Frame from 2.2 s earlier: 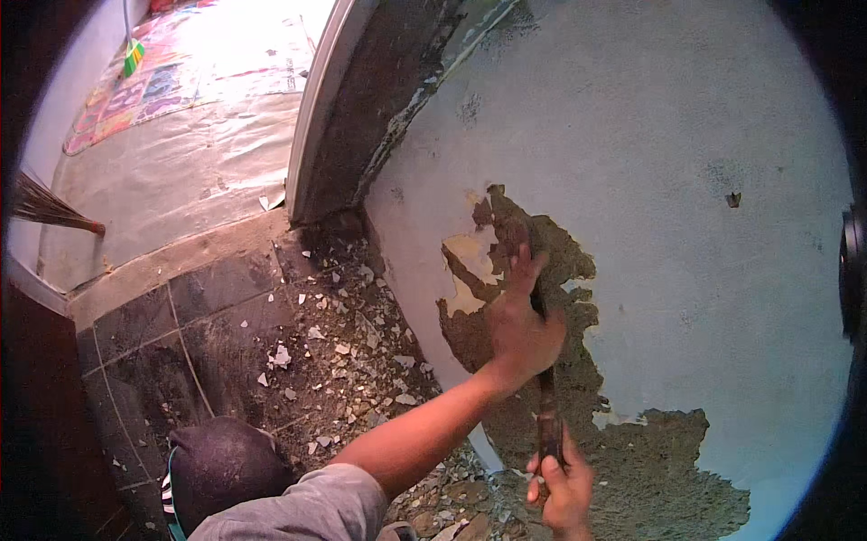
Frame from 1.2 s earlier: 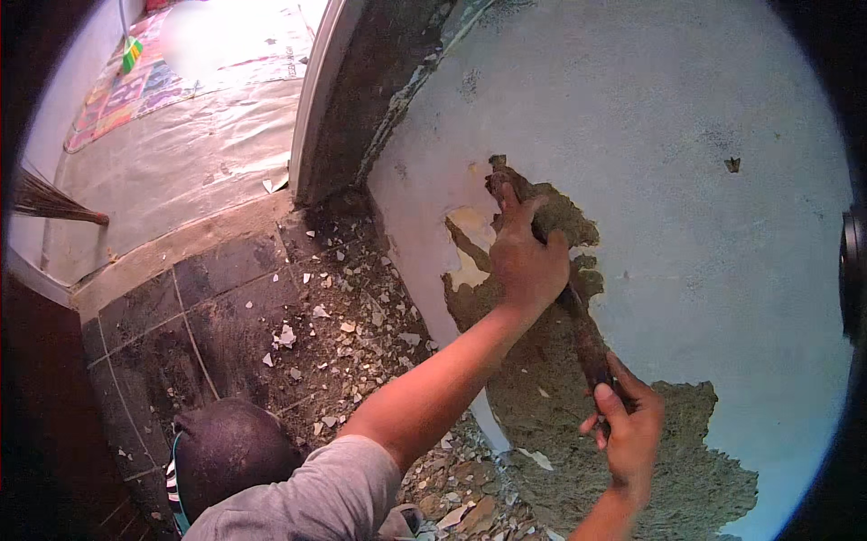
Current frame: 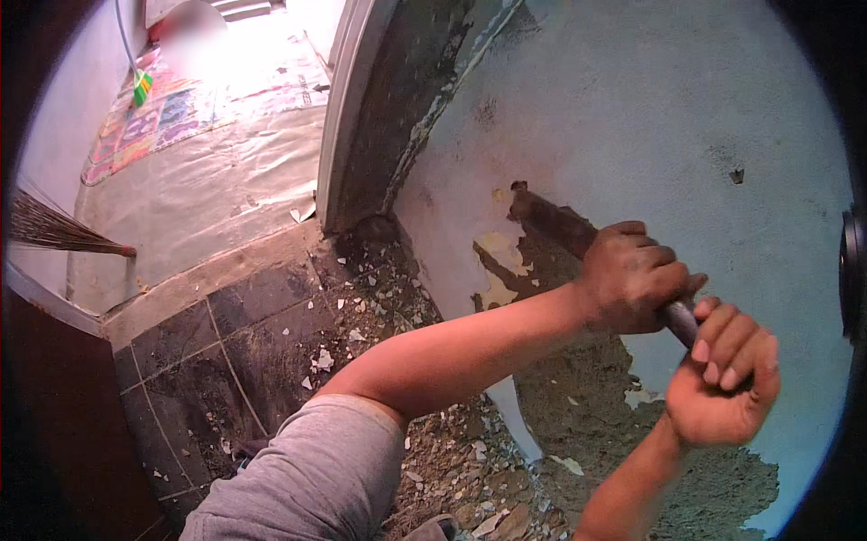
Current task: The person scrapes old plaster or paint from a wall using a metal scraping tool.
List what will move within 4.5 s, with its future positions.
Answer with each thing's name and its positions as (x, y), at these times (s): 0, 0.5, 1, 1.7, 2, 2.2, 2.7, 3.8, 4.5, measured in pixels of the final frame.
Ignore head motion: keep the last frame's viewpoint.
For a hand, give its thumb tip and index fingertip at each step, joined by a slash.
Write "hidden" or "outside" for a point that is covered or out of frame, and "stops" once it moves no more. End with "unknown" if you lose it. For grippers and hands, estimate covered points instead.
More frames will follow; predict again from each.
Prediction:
long metal scraping blade with dark handle: (585, 241) (566, 245) (580, 232) (541, 242) (538, 248) (584, 242) (546, 249) (593, 255) (591, 297)
left hand: (694, 296)/(662, 297) (660, 289)/(655, 275) (688, 295)/(694, 264) (656, 286)/(661, 262) (645, 284)/(650, 261) (687, 310)/(700, 278) (636, 293)/(647, 262) (688, 306)/(686, 287) (663, 359)/(678, 332)
right hand: (774, 370)/(731, 398) (757, 314)/(727, 344) (797, 335)/(755, 374) (766, 284)/(725, 318) (768, 306)/(726, 335) (809, 379)/(768, 402) (740, 284)/(705, 319) (813, 332)/(764, 369) (756, 441)/(709, 449)

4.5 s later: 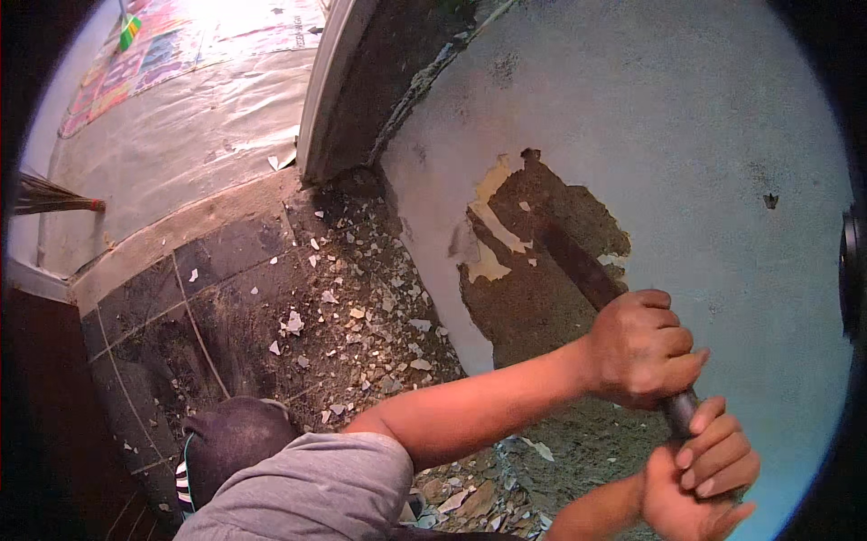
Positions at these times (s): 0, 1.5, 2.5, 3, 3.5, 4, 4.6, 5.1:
long metal scraping blade with dark handle: (600, 289) (527, 274) (547, 336) (570, 338) (545, 338) (539, 316) (554, 311) (510, 293)
left hand: (663, 366)/(684, 342) (567, 347)/(585, 330) (591, 379)/(570, 386) (620, 393)/(616, 383) (598, 398)/(595, 384) (610, 365)/(581, 382) (612, 362)/(603, 357) (559, 341)/(562, 327)
right hand: (749, 478)/(703, 476) (636, 419)/(607, 416) (583, 444)/(597, 408) (626, 447)/(635, 417) (599, 443)/(612, 416) (594, 439)/(613, 413) (613, 408)/(628, 388) (574, 367)/(584, 355)

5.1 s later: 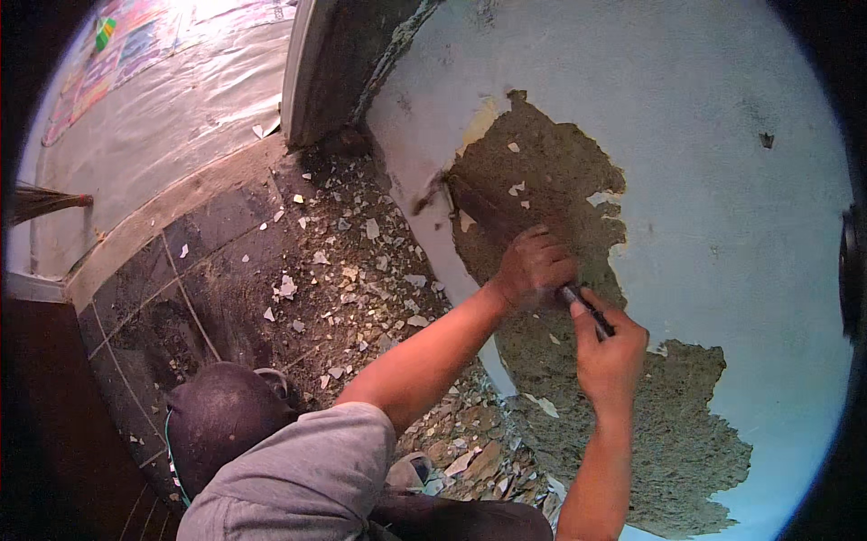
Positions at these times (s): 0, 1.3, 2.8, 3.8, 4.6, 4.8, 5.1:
long metal scraping blade with dark handle: (512, 238) (516, 244) (535, 261) (508, 258) (559, 261) (502, 246) (518, 267)
left hand: (565, 290)/(568, 275) (566, 280)/(558, 266) (596, 301)/(586, 295) (551, 299)/(550, 284) (629, 326)/(621, 308) (569, 280)/(561, 267) (562, 298)/(562, 284)
right hand: (583, 314)/(592, 301) (577, 285)/(584, 278) (600, 329)/(611, 317) (566, 311)/(575, 302) (646, 349)/(658, 337) (585, 284)/(595, 281) (587, 305)/(591, 308)

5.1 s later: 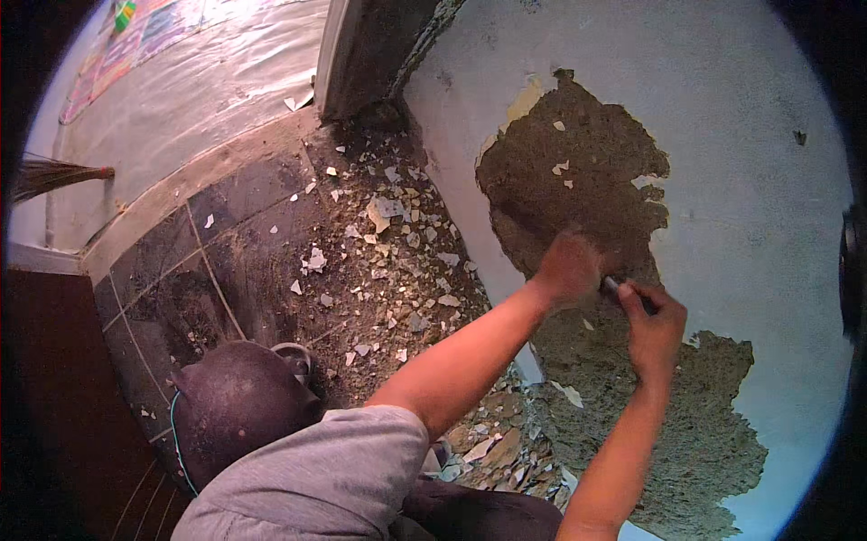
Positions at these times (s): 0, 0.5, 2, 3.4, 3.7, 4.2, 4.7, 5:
long metal scraping blade with dark handle: (554, 248) (559, 272) (563, 246) (543, 207) (545, 209) (540, 218) (549, 200) (555, 218)
left hand: (595, 282)/(596, 269) (606, 322)/(603, 296) (627, 309)/(632, 279) (598, 272)/(599, 252) (607, 291)/(607, 270) (593, 274)/(589, 257) (610, 283)/(610, 263) (602, 295)/(601, 275)
right hand: (623, 288)/(625, 292) (628, 325)/(633, 320) (719, 301)/(698, 327) (675, 283)/(661, 305) (688, 316)/(669, 331) (657, 287)/(650, 303) (665, 295)/(658, 316) (654, 322)/(652, 341)

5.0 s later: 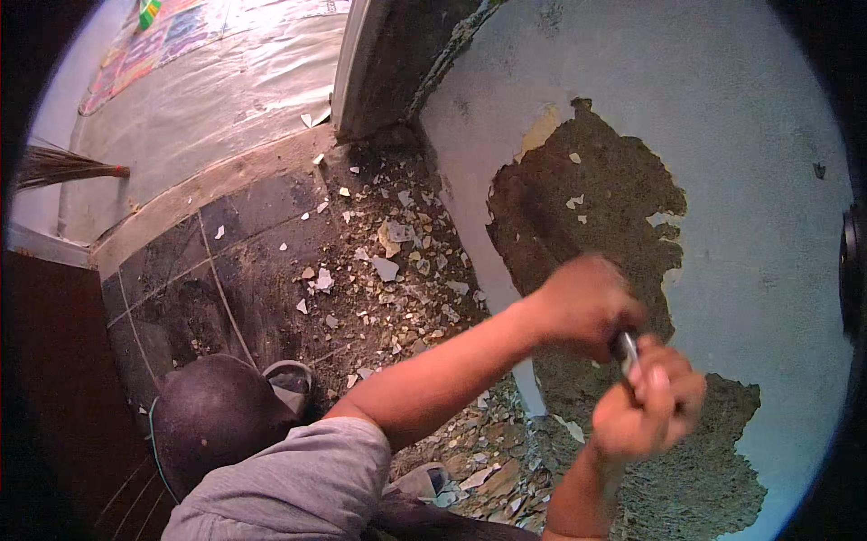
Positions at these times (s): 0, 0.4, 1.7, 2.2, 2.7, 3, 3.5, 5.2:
long metal scraping blade with dark handle: (569, 257) (514, 289) (603, 259) (546, 266) (582, 265) (563, 248) (556, 246) (482, 236)
left hand: (612, 337)/(612, 316) (557, 321)/(555, 307) (629, 354)/(637, 331) (591, 344)/(598, 320) (628, 352)/(632, 329) (611, 310)/(612, 291) (625, 336)/(627, 315) (527, 274)/(523, 260)
right hand: (662, 374)/(659, 392) (583, 306)/(578, 310) (706, 395)/(693, 405) (654, 354)/(654, 356) (692, 360)/(678, 378) (681, 312)/(670, 333) (684, 351)/(680, 361) (564, 272)/(554, 279)

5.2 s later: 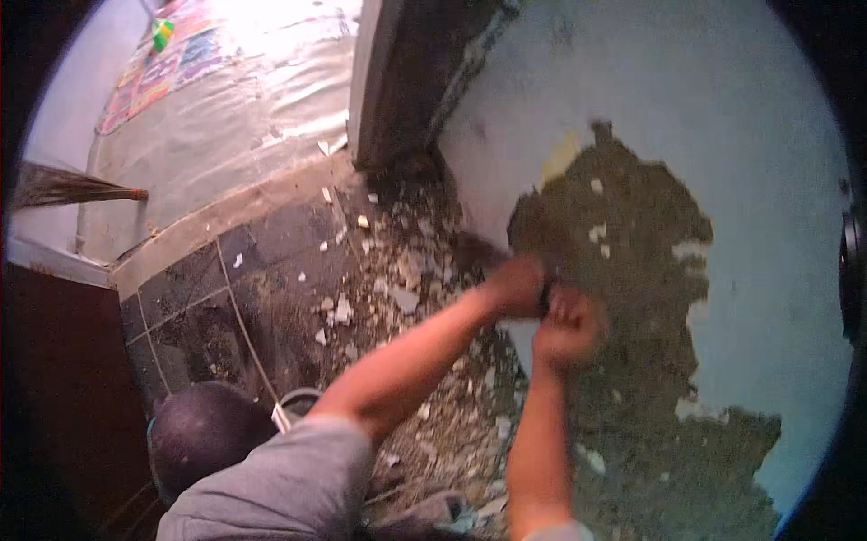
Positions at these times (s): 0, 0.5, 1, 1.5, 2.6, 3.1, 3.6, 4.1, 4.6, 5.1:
long metal scraping blade with dark handle: (501, 266) (552, 266) (610, 309) (612, 295) (615, 297) (611, 290) (637, 309) (636, 288) (618, 280) (628, 280)
left hand: (548, 304)/(544, 289) (590, 347)/(598, 335) (630, 370)/(661, 339) (628, 364)/(609, 351) (634, 304)/(592, 259) (616, 310)/(585, 256) (642, 332)/(616, 268) (639, 317)/(619, 254) (626, 298)/(589, 239) (642, 328)/(610, 267)
right hand: (586, 306)/(576, 312) (654, 372)/(659, 335) (620, 430)/(629, 388) (621, 420)/(618, 382) (620, 413)/(608, 393) (637, 381)/(615, 387) (669, 401)/(647, 407) (667, 392)/(640, 381) (653, 373)/(626, 367) (661, 393)/(640, 400)

